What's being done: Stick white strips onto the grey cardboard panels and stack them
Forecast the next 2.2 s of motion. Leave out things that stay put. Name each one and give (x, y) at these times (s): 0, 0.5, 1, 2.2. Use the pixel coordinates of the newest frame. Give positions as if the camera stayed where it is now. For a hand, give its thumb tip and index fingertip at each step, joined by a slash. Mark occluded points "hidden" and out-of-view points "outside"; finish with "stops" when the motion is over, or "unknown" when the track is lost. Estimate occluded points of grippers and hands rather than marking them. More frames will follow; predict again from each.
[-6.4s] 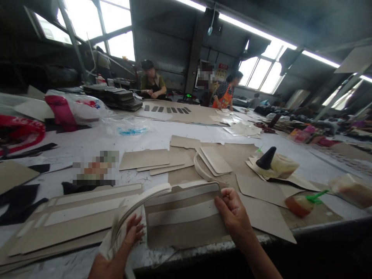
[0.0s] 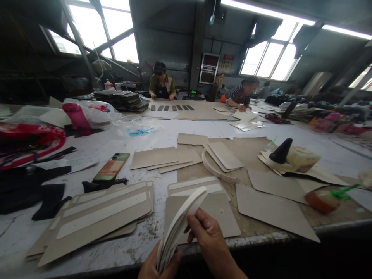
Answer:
bundle of white strips: hidden hidden (138, 255) (140, 237)
narrow white strip: hidden (207, 203) (195, 197) (190, 197)
right hand: (187, 214)/(186, 227) (205, 205)/(197, 212) (201, 201)/(202, 210) (181, 198)/(185, 205)

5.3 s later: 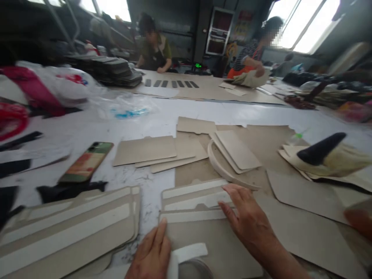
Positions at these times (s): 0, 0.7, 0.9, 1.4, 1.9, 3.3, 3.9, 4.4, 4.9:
bundle of white strips: hidden (170, 265) (172, 261) (171, 262) (170, 262) hidden hidden outside outside
wide white strip: hidden hidden hidden hidden hidden (214, 163) (217, 163) (180, 257) (181, 248)
right hand: (220, 203)/(219, 189) (176, 203)/(173, 179) (186, 199)/(184, 176) (222, 186)/(217, 176) (239, 218)/(229, 209) (224, 168)/(220, 166) (227, 156)/(227, 164) (187, 250)/(197, 264) (179, 243)/(183, 240)

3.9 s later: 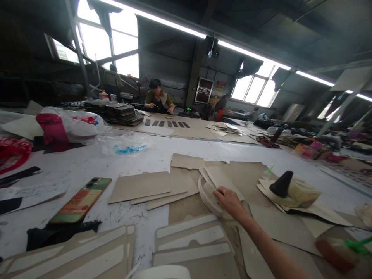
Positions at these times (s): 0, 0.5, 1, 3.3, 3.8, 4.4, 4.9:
wide white strip: (208, 198) outside outside outside outside outside outside
right hand: (215, 191)/(216, 198) outside outside (234, 267)/(235, 266) (233, 268)/(233, 264) (209, 251)/(210, 225) (194, 250)/(190, 226)

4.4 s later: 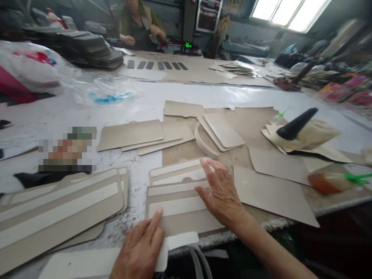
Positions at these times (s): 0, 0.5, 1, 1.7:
bundle of white strips: (125, 260) (101, 277) outside (119, 241)
grey cardboard panel: (186, 208) (186, 208) (186, 208) (188, 219)
narrow white strip: (180, 188) (180, 188) (180, 188) (186, 194)
wide white strip: (183, 205) (177, 208) (178, 210) (186, 217)
left hand: (152, 240)/(162, 231) (147, 247)/(156, 232) (138, 250)/(151, 229) (144, 218)/(141, 222)
right hand: (199, 185)/(202, 165) (184, 185)/(180, 166) (163, 188)/(160, 171) (223, 197)/(224, 191)

